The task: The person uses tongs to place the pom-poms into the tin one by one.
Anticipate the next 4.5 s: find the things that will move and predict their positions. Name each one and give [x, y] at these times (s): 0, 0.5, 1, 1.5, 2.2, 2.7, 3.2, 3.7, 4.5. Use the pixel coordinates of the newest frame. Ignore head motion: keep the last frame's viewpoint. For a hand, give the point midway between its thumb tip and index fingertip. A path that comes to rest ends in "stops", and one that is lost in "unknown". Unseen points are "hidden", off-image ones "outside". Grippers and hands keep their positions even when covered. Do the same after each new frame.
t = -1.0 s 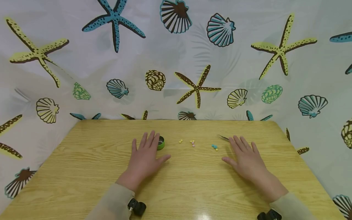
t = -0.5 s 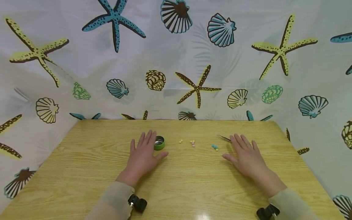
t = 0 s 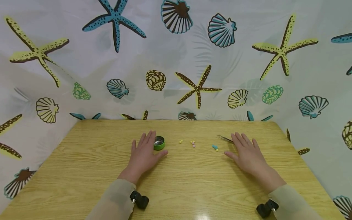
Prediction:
small green tin: [159, 143] [159, 143] [159, 143] [158, 142] [162, 144] [166, 145] stops
left hand: [153, 138] [152, 137] [152, 138] [152, 139] [156, 140] [160, 141] stops

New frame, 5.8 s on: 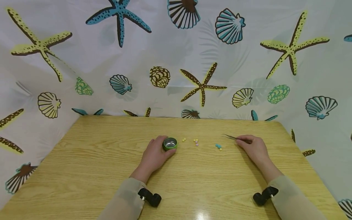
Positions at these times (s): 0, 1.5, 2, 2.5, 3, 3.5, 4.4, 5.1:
blue pom-pom: [219, 146] [219, 146] [219, 146] [222, 145] [222, 146] [224, 143] [225, 142] [220, 139]

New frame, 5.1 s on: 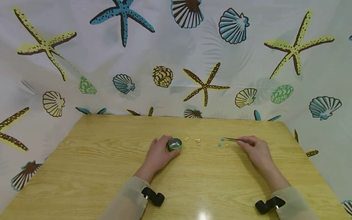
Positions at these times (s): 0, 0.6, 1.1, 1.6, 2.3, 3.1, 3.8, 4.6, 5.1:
metal tweezers: [238, 140] [220, 137] [206, 137] [195, 139] [194, 140] [210, 138] [229, 141] [242, 144] [243, 144]
blue pom-pom: [223, 139] [205, 137] [190, 138] [181, 142] hidden hidden hidden hidden hidden
right hand: [222, 136] [206, 134] [193, 134] [184, 136] [182, 137] [198, 135] [215, 137] [225, 140] [226, 141]

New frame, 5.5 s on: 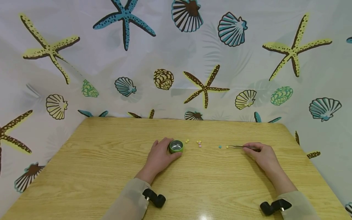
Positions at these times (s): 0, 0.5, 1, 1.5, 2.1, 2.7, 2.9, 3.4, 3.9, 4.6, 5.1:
metal tweezers: [244, 147] [244, 147] [244, 146] [240, 141] [221, 137] [205, 138] [200, 138] [194, 141] [194, 143] [202, 139] [215, 138]
yellow pom-pom: [227, 147] [227, 147] [227, 146] [224, 140] [204, 136] [188, 138] [184, 139] [178, 144] [177, 148] hidden hidden
right hand: [227, 143] [228, 143] [228, 142] [224, 138] [208, 134] [193, 135] [189, 135] [183, 139] [183, 140] [190, 137] [201, 136]

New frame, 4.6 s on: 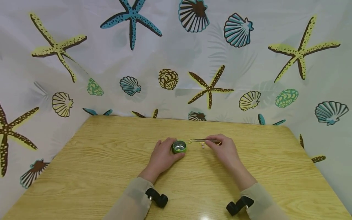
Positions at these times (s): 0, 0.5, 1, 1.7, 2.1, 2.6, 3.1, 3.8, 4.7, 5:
metal tweezers: [206, 140] [219, 139] [229, 140] [239, 144] [239, 146] [240, 147] [240, 147] [240, 147] [237, 143] [230, 140]
blue pom-pom: [223, 148] [223, 148] [223, 148] [223, 148] [223, 148] [223, 148] [224, 147] [224, 147] [221, 143] [213, 140]
right hand: [193, 137] [205, 136] [214, 137] [223, 140] [224, 142] [224, 143] [224, 143] [225, 144] [222, 140] [215, 137]

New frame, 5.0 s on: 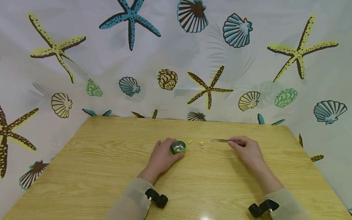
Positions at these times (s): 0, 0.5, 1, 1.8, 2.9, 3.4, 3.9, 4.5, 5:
metal tweezers: [229, 141] [214, 139] [201, 141] [199, 143] [206, 139] [206, 138] stops
blue pom-pom: [212, 140] [197, 139] [185, 142] [183, 146] hidden hidden hidden hidden hidden
right hand: [214, 137] [201, 136] [190, 138] [187, 140] [195, 136] [194, 135] [193, 136] stops

